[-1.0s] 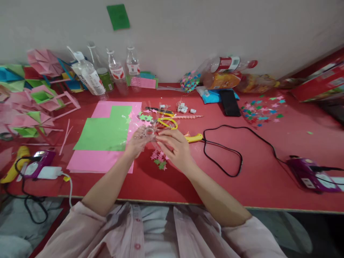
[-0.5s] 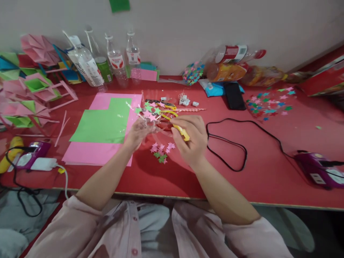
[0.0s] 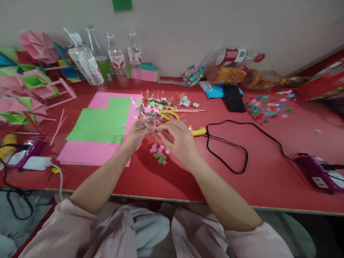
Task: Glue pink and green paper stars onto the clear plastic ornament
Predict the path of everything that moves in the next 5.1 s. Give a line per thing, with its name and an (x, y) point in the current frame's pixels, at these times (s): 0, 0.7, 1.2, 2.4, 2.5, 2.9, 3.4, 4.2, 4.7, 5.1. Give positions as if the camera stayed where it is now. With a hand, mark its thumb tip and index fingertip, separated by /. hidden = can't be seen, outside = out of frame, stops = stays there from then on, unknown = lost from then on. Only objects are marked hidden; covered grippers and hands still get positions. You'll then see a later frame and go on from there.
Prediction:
clear plastic ornament with paper stars: (151, 123) (154, 127) (155, 126) stops
left hand: (158, 127)/(154, 120) (160, 133)/(155, 129) (161, 132)/(157, 124) (165, 135)/(159, 130) (163, 133)/(160, 126) (163, 133)/(161, 125) (162, 135)/(160, 126) stops
right hand: (159, 132)/(157, 131) (161, 130)/(159, 135) (168, 132)/(165, 125) (169, 129)/(167, 133) (168, 130)/(166, 133) (168, 130)/(167, 124) (167, 133)/(165, 129) (167, 135)/(165, 136) (168, 132)/(169, 139) (171, 131)/(170, 138)

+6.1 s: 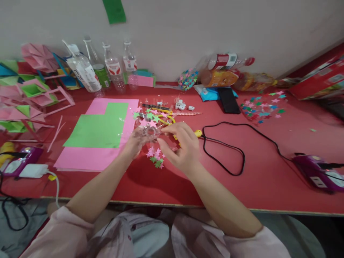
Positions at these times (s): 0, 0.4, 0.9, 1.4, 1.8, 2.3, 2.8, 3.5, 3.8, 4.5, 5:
left hand: (156, 136)/(151, 131) (156, 136)/(147, 135) (156, 137)/(147, 133) (157, 138)/(151, 134) (157, 137)/(148, 134) (156, 136)/(148, 134) (157, 135)/(151, 135) (155, 135)/(149, 136) (153, 135)/(152, 129) (150, 132)/(149, 125) (150, 132)/(148, 125)
right hand: (161, 138)/(159, 133) (157, 137)/(156, 138) (158, 135)/(158, 139) (161, 138)/(160, 132) (161, 136)/(160, 137) (160, 136)/(159, 136) (160, 138)/(161, 135) (160, 139)/(158, 137) (184, 119)/(180, 120) (160, 121)/(157, 117) (160, 120)/(155, 120)

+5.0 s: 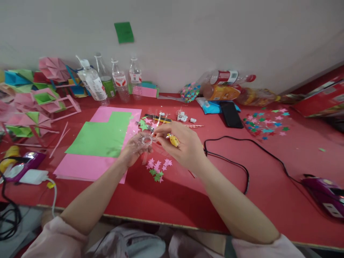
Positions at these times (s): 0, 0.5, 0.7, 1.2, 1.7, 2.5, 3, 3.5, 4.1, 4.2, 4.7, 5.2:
right hand: (160, 135)/(155, 135) (160, 134)/(153, 135) (160, 135)/(154, 133) (160, 135)/(154, 136) (161, 137)/(156, 142) (160, 140)/(157, 138) (162, 139)/(162, 139) (162, 139)/(163, 144) (172, 130)/(171, 128) (168, 131)/(167, 128) (170, 134)/(163, 132) (162, 136)/(158, 136)

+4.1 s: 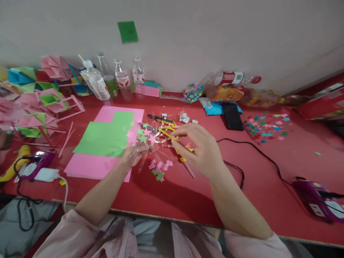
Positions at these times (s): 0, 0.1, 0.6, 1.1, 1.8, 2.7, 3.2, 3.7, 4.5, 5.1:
right hand: (175, 139)/(174, 138) (171, 140)/(169, 137) (172, 144)/(166, 143) (165, 144)/(161, 144) (166, 142)/(158, 140) (165, 148)/(160, 149) (166, 146)/(161, 144) (163, 147)/(163, 149) (162, 147)/(163, 151) (160, 150)/(163, 153)

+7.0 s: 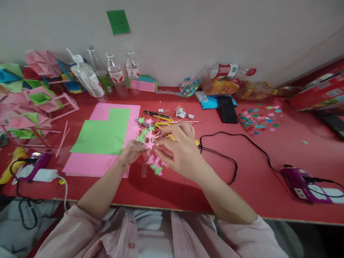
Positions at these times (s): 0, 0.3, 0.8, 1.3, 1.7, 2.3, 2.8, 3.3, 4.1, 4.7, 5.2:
right hand: (157, 147)/(158, 148) (156, 148)/(158, 148) (158, 146)/(159, 146) (155, 146)/(151, 141) (154, 147)/(153, 146) (154, 147)/(153, 146) (153, 148)/(151, 140) (157, 147)/(154, 138) (165, 139)/(160, 137) (171, 137)/(166, 138) (164, 142)/(158, 139)

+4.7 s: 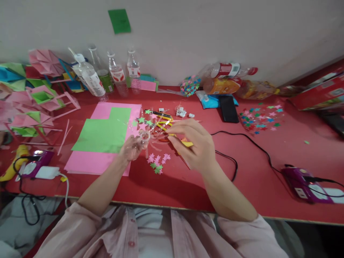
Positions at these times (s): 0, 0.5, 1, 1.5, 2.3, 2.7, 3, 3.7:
left hand: (143, 139)/(141, 134) (144, 138)/(141, 137) (143, 143)/(140, 141) (142, 141)/(137, 141) (142, 141)/(138, 141) (144, 139)/(142, 137) stops
right hand: (171, 135)/(167, 136) (164, 140)/(158, 138) (162, 142)/(159, 142) (161, 142)/(156, 141) (159, 142)/(159, 144) (160, 138)/(161, 145) (157, 143)/(159, 145) (168, 138)/(165, 139)

